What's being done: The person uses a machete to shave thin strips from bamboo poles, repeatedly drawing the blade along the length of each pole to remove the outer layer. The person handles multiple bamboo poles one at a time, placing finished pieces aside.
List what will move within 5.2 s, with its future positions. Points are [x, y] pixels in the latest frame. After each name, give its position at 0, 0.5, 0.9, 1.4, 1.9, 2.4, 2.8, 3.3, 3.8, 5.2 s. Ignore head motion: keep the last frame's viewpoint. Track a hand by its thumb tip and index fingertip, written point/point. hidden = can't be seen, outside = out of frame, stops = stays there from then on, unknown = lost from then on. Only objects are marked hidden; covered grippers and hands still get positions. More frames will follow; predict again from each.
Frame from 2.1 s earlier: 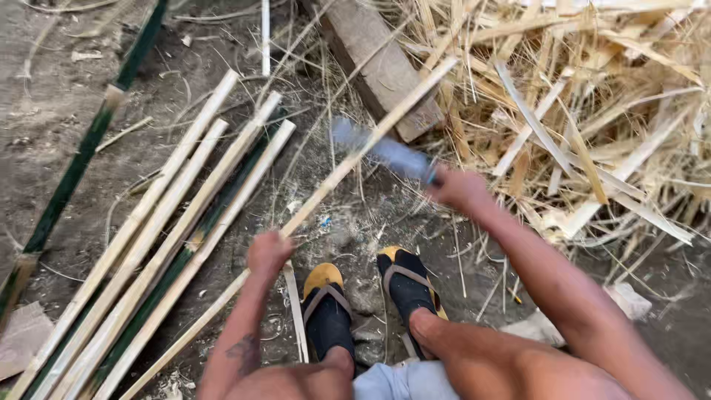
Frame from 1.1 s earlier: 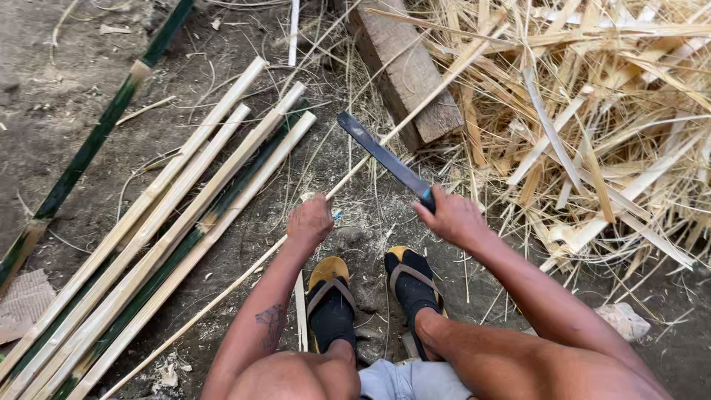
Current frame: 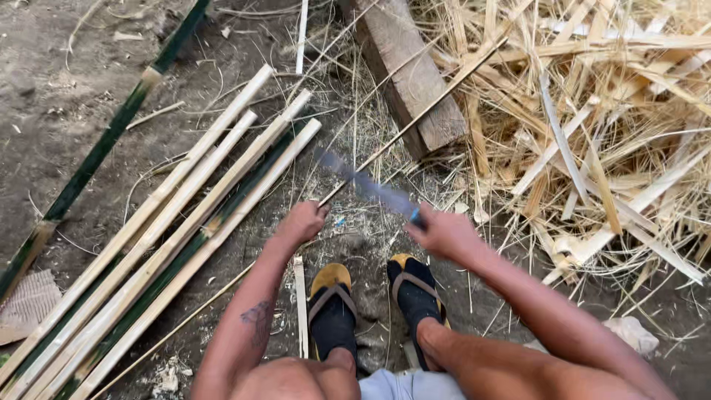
machete with black handle: [378, 191] [402, 150] [442, 130] [388, 172] [404, 163] [461, 112] [383, 177] [364, 200] [366, 204] [426, 124]
pale bamboo strip: [306, 219] [289, 224] [308, 220] [316, 217] [308, 232] [300, 225] [309, 218] [302, 233] [308, 223] [241, 268]
left hand: [324, 204]/[318, 211] [306, 219]/[296, 231] [321, 215]/[312, 216] [332, 206]/[325, 217] [307, 236]/[300, 238] [304, 227]/[304, 231] [328, 202]/[322, 209] [316, 219]/[307, 225] [322, 206]/[318, 220] [316, 207]/[313, 210]
right hand: [413, 217]/[426, 206] [439, 188]/[451, 186] [465, 181]/[487, 169] [408, 223]/[427, 215] [432, 206]/[443, 198] [473, 170]/[489, 170] [410, 221]/[425, 211] [413, 231]/[425, 219] [403, 232]/[413, 210] [435, 179]/[452, 175]

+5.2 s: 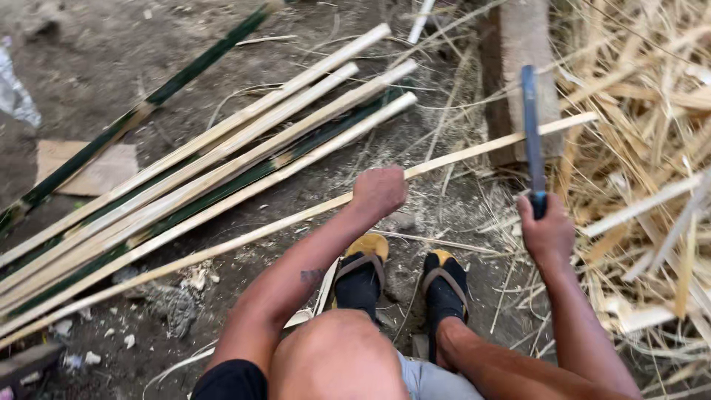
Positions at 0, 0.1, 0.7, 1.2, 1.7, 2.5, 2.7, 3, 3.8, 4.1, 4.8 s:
machete with black handle: [532, 144] [541, 137] [476, 133] [394, 128] [411, 153] [450, 144] [484, 146] [540, 146] [531, 157] [451, 134] [452, 131]
pale bamboo strip: [300, 216] [297, 215] [261, 185] [184, 164] [242, 138] stops
long green-backed bamboo strip: [144, 109] [144, 109] [144, 109] [144, 109] [144, 109] [274, 66] [289, 50] [387, 116] [475, 102] [457, 91] [397, 125]
left hand: [393, 185]/[388, 187] [384, 177]/[378, 178] [336, 153]/[336, 152] [239, 139]/[230, 122] [259, 63]/[232, 31] [286, 68]/[282, 58] [312, 39]/[308, 45] [389, 136]/[386, 123] [498, 89]/[498, 90] [504, 57]/[510, 54] [350, 129]/[354, 106]
right hand: [520, 200]/[537, 204] [528, 196]/[547, 202] [481, 196]/[498, 192] [418, 181]/[432, 169] [429, 199]/[443, 189] [454, 201]/[470, 190] [477, 207]/[490, 199] [526, 195]/[523, 197] [512, 198]/[513, 197] [455, 171]/[463, 166] [451, 174]/[457, 170]

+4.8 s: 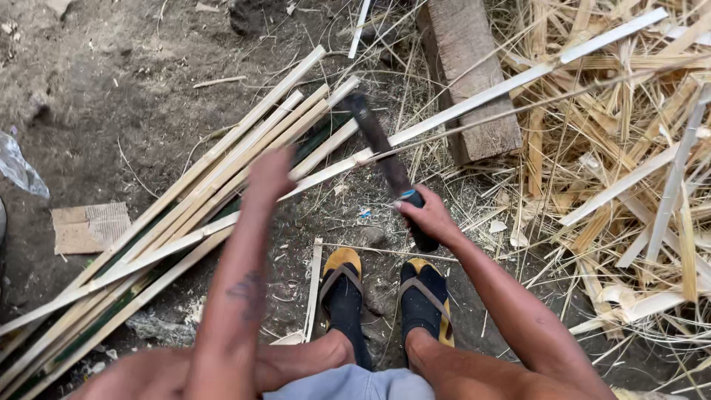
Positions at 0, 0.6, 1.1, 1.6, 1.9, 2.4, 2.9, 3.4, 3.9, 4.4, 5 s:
machete with black handle: [389, 164] [444, 137] [495, 116] [436, 149] [441, 145] [424, 143] [416, 145] [453, 130] [431, 157] [512, 179] [520, 165]
long green-backed bamboo strip: [339, 167] [338, 164] [344, 169] [343, 169] [349, 161] [335, 168] [335, 171] [338, 173] [346, 176] [400, 144] [382, 116]
left hand: [293, 182]/[294, 158] [287, 198]/[290, 191] [294, 196]/[300, 194] [319, 186]/[323, 183] [291, 206]/[269, 171] [278, 200]/[280, 201] [338, 181]/[334, 178] [305, 195]/[310, 197] [312, 195]/[309, 201] [435, 92]/[430, 75] [421, 165]/[420, 170]
right hand: [397, 209]/[404, 201] [459, 180]/[468, 178] [476, 152]/[484, 153] [452, 185]/[458, 181] [443, 186]/[453, 185] [442, 176]/[449, 172] [423, 187]/[429, 184] [452, 178]/[464, 178] [445, 198]/[454, 196] [493, 226]/[502, 225] [494, 208]/[504, 201]

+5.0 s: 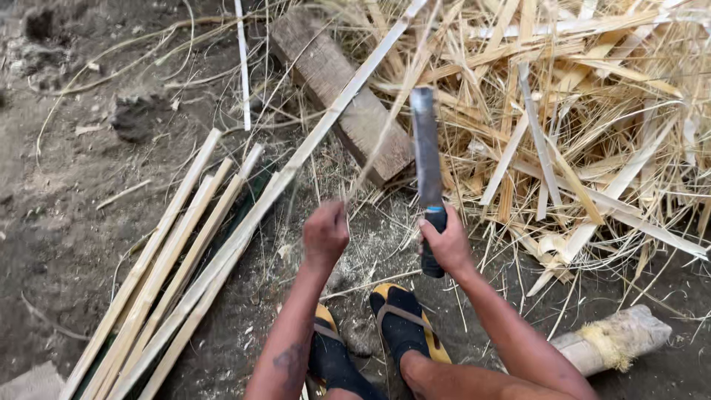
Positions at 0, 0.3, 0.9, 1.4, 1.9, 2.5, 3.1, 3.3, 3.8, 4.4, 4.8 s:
machete with black handle: [428, 172] [440, 188] [408, 164] [458, 185] [469, 172] [399, 182] [390, 171] [487, 120] [429, 124] [374, 144] [368, 162]
long green-backed bamboo strip: [283, 178] [283, 178] [283, 178] [283, 178] [283, 178] [283, 178] [253, 234] [258, 217] [308, 170] [356, 111] [373, 100]
thin bamboo sliver: [367, 286] [367, 286] [367, 286] [370, 280] [386, 167] hidden hidden hidden hidden hidden hidden
left hand: [343, 203]/[345, 207] [348, 234]/[318, 210] [356, 212]/[360, 204] [370, 289]/[365, 274] [343, 164]/[352, 154] [335, 210]/[351, 187] [271, 216]/[267, 202] [248, 256]/[238, 234] [335, 144]/[316, 124] [311, 216]/[297, 211] [307, 247]/[296, 252]
right hand: [421, 218]/[429, 207] [428, 237]/[438, 221] [408, 214]/[419, 205] [441, 228]/[450, 224] [444, 224]/[454, 221] [390, 226]/[398, 218] [399, 208]/[406, 194] [490, 155]/[498, 134] [427, 184]/[440, 169] [410, 204]/[421, 182] [394, 216]/[409, 206]

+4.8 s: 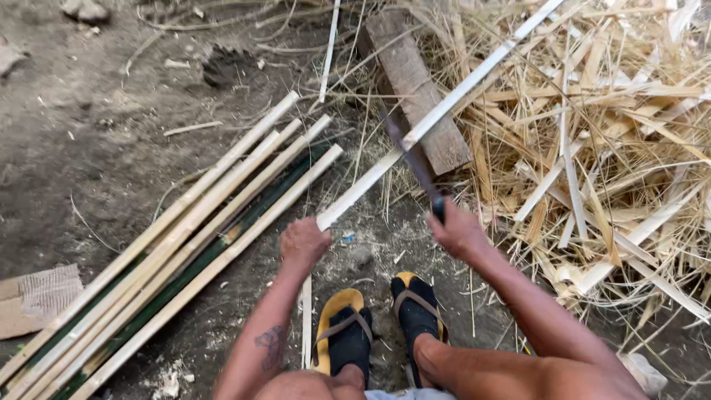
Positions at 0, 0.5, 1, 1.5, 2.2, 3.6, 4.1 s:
machete with black handle: [414, 167] [354, 223] [401, 147] [423, 150] [424, 148] [408, 168] [393, 178]
long green-backed bamboo strip: [439, 113] [446, 120] [416, 124] [423, 132] [372, 156] [362, 179] [353, 197]
left hand: [329, 230]/[316, 233] [315, 245]/[310, 251] [307, 250]/[298, 251] [274, 269]/[262, 274] [272, 264]/[254, 258] [273, 270]/[259, 268] [288, 265]/[279, 269]
right hand: [426, 222]/[439, 217] [405, 234]/[419, 222] [406, 219]/[424, 212] [440, 186]/[461, 184] [438, 185]/[457, 179] [422, 196]/[443, 188] [407, 219]/[421, 219]

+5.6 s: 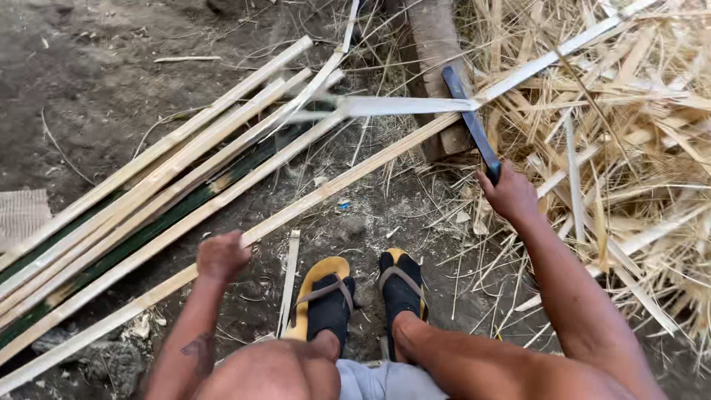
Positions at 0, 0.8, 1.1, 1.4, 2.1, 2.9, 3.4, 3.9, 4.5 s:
machete with black handle: [474, 127] [385, 179] [435, 143] [407, 157] [458, 128] [403, 172] [362, 198] [432, 141] [388, 177]
long green-backed bamboo strip: [355, 174] [364, 173] [359, 170] [346, 178] [343, 172] [349, 187] [348, 191] [347, 174] [334, 179]
left hand: [241, 244]/[231, 243] [302, 220]/[298, 221] [267, 230]/[261, 231] [257, 231]/[250, 232] [266, 227]/[246, 233] [300, 209]/[294, 205] [286, 226]/[280, 222] [328, 199]/[314, 190] [320, 197]/[306, 190]
right hand: [474, 169]/[496, 171] [405, 213]/[413, 215] [444, 186]/[466, 182] [434, 204]/[441, 207] [450, 188]/[470, 192] [416, 212]/[428, 215] [404, 230]/[418, 221] [432, 201]/[445, 205] [409, 217]/[425, 212]

